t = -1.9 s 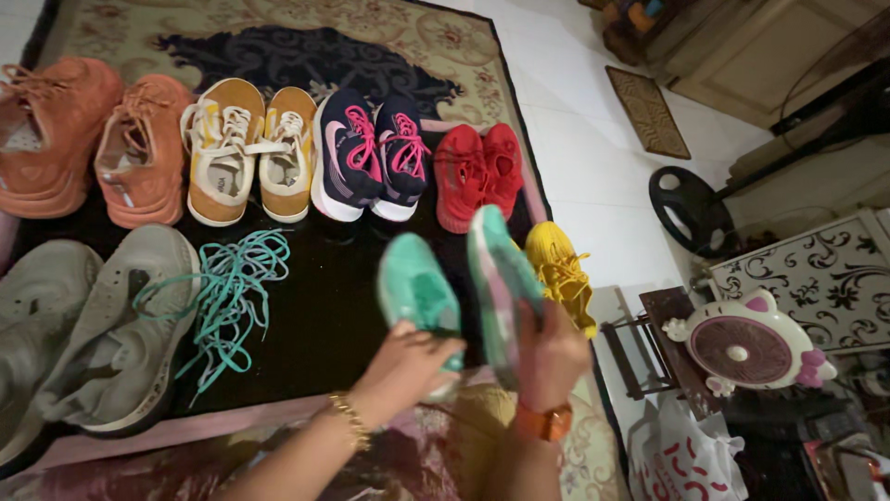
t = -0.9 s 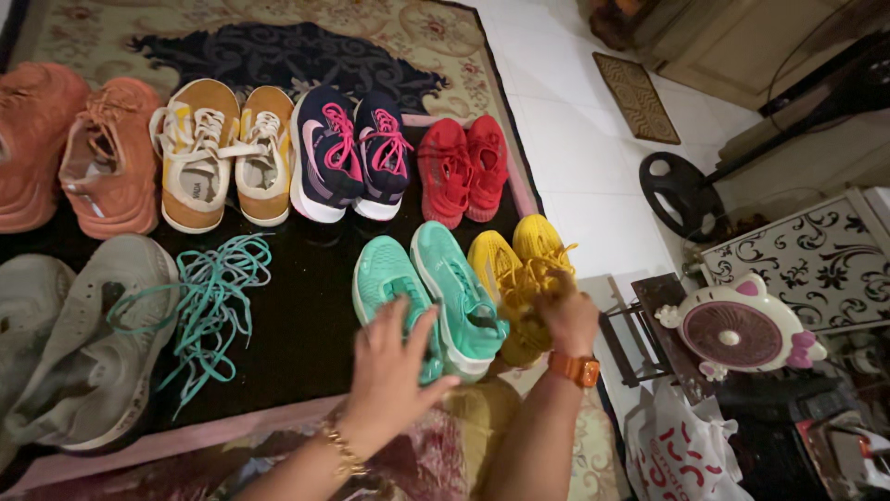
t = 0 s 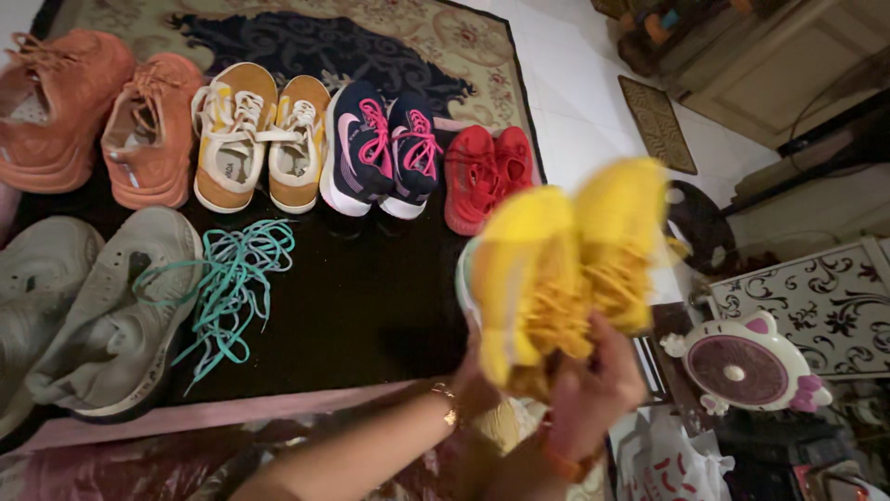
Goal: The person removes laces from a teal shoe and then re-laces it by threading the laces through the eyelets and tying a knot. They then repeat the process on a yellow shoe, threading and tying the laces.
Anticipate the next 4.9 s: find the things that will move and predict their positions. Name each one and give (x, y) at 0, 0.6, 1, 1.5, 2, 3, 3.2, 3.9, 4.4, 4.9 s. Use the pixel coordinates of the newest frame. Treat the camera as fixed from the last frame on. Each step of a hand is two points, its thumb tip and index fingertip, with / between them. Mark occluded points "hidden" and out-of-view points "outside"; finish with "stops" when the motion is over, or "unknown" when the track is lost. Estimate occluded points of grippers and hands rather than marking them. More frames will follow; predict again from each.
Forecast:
teal knit sneaker: (467, 283) (494, 304) stops
teal knit sneaker: (530, 298) (564, 307) stops
yellow knit sneaker: (528, 289) (330, 321) (333, 335) (326, 344) (312, 344) (324, 349) (324, 349) (308, 367) (326, 371) (325, 364)
yellow knit sneaker: (617, 244) (404, 278) (406, 295) (406, 295) (406, 295) (453, 309) (453, 304) (443, 305) stops
yellow shoelace: (553, 313) (358, 326) (368, 328) (367, 326) (351, 323) (357, 326) (355, 324) (322, 348) (344, 346) (340, 340)
left hand: (520, 365)/(536, 323) (372, 417)/(361, 417) (363, 351)/(354, 321) (349, 344)/(347, 306) (323, 341)/(325, 326) (314, 372)/(337, 343) (330, 365)/(337, 344) (361, 386)/(373, 372) (317, 356)/(317, 334) (316, 354)/(308, 350)
right hand: (586, 332)/(595, 309) (395, 333)/(390, 303) (423, 323)/(424, 308) (358, 409)/(372, 381) (353, 437)/(365, 405) (484, 351)/(481, 346) (476, 336)/(480, 343) (415, 356)/(406, 321) (365, 350)/(361, 335) (372, 335)/(368, 319)

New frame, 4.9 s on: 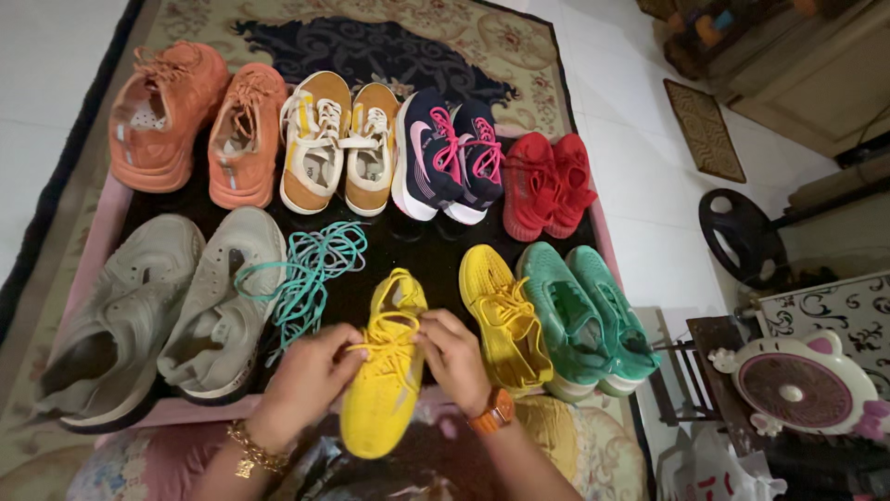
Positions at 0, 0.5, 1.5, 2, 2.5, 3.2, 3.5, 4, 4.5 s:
yellow shoelace: (389, 342) (385, 347) (440, 355) (437, 374) (388, 347) (318, 319) (271, 339) (404, 347) (394, 348)
left hand: (366, 355)/(357, 351) (357, 335)/(362, 309) (383, 332)/(377, 319) (384, 354)/(390, 327) (388, 357)/(374, 350) (214, 281)/(233, 284) (98, 270)/(113, 271) (348, 339)/(357, 307) (377, 349)/(374, 335)
right hand: (419, 338)/(416, 323) (399, 389)/(414, 379) (558, 389)/(549, 387) (505, 361)/(506, 349) (397, 372)/(402, 345) (552, 305)/(537, 299) (401, 362)/(410, 331) (466, 309)/(463, 299) (485, 327)/(486, 262)

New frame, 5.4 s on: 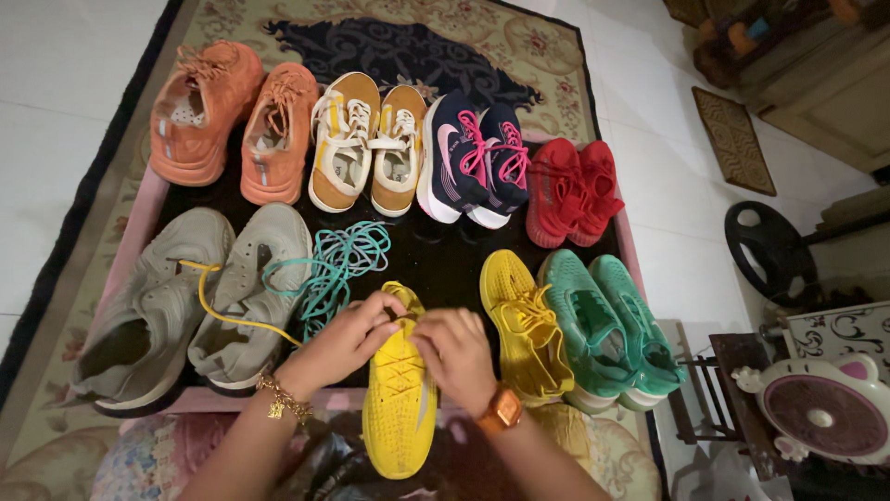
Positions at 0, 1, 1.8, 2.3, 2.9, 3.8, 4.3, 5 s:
yellow shoelace: (400, 355) (401, 337) (403, 358) (398, 346) (403, 357) (396, 357) (431, 347) (408, 332)
right hand: (415, 339)/(421, 330) (390, 362)/(396, 355) (430, 340)/(430, 336) (398, 359)/(394, 343) (429, 337)/(430, 326) (405, 360)/(401, 340) (462, 322)/(463, 316) (401, 375)/(391, 347)

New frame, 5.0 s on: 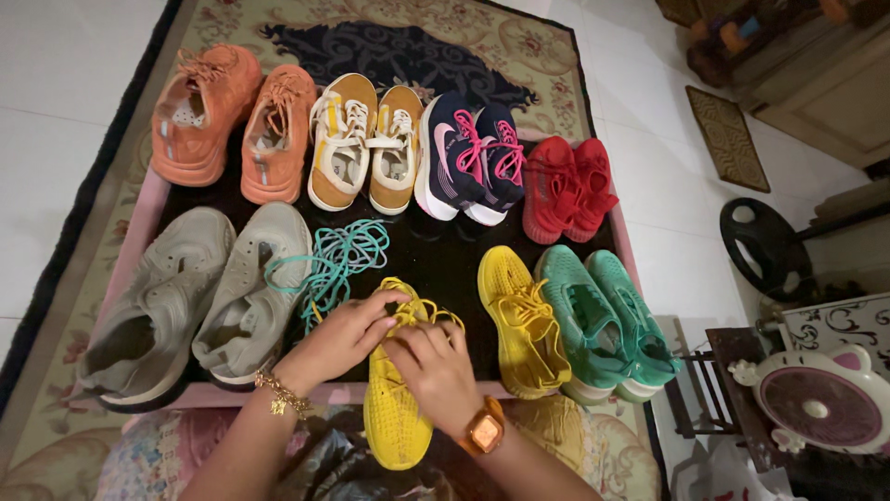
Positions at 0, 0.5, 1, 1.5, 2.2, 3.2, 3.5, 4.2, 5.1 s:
yellow shoelace: (406, 326) (403, 348) (423, 344) (401, 330) (424, 343) (422, 344) (413, 321) (417, 328) (445, 350)
left hand: (391, 320)/(404, 294) (392, 320)/(405, 294) (393, 321)/(405, 295) (391, 321)/(404, 294) (392, 321)/(404, 298) (395, 330)/(404, 306) (395, 330)/(399, 313) (391, 330)/(412, 301) (392, 328)/(406, 296)
right hand: (400, 368)/(389, 341) (420, 345)/(410, 323) (453, 321)/(449, 305) (408, 353)/(401, 335) (449, 320)/(448, 313) (443, 344)/(451, 342) (429, 334)/(418, 322) (420, 367)/(431, 362) (501, 348)/(517, 340)

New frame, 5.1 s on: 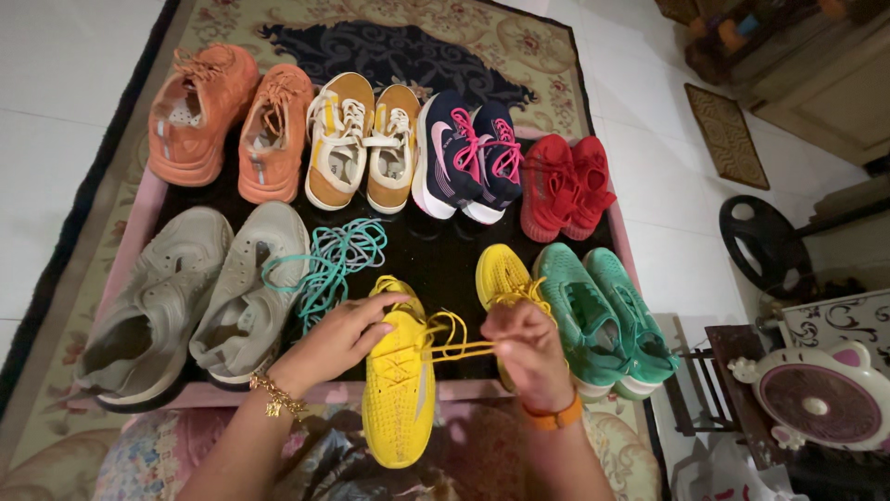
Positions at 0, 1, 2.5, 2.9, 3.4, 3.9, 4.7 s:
yellow shoelace: (442, 348) (409, 351) (403, 356) (411, 358) (406, 360) (394, 356) (411, 357)
left hand: (390, 326)/(404, 295) (390, 329)/(404, 313) (398, 339)/(401, 325) (405, 355)/(399, 344) (395, 354)/(389, 346) (366, 355)/(361, 344) (394, 356)/(402, 344)
right hand: (499, 346)/(514, 338) (413, 367)/(427, 357) (427, 327)/(420, 319) (425, 333)/(423, 321) stops

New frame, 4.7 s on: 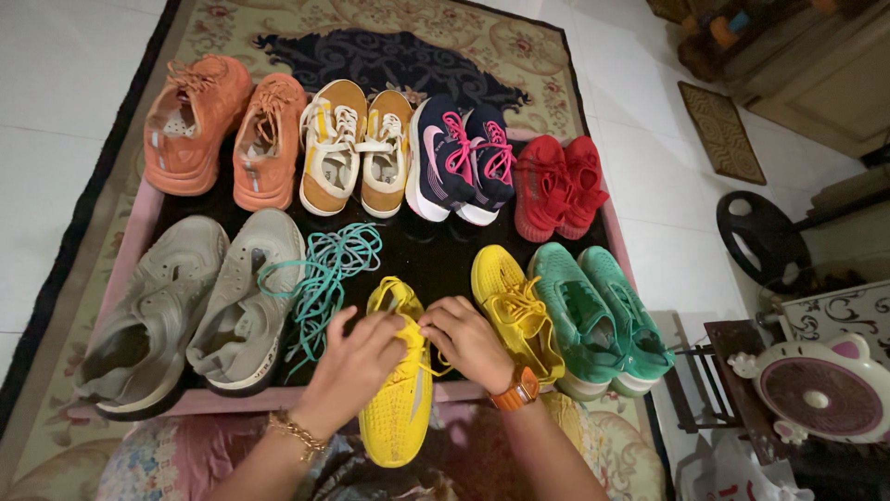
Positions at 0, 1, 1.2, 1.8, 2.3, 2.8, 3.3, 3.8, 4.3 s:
yellow shoelace: (409, 359) (380, 357) (382, 355) (405, 361) (395, 361) (378, 349) (402, 353) (406, 355) (390, 360)
left hand: (391, 358)/(399, 346) (340, 348)/(332, 341) (357, 347)/(356, 328) (385, 355)/(395, 341) (373, 352)/(380, 339) (338, 328)/(339, 317) (394, 364)/(408, 338) (392, 360)/(402, 337) (364, 345)/(373, 328)

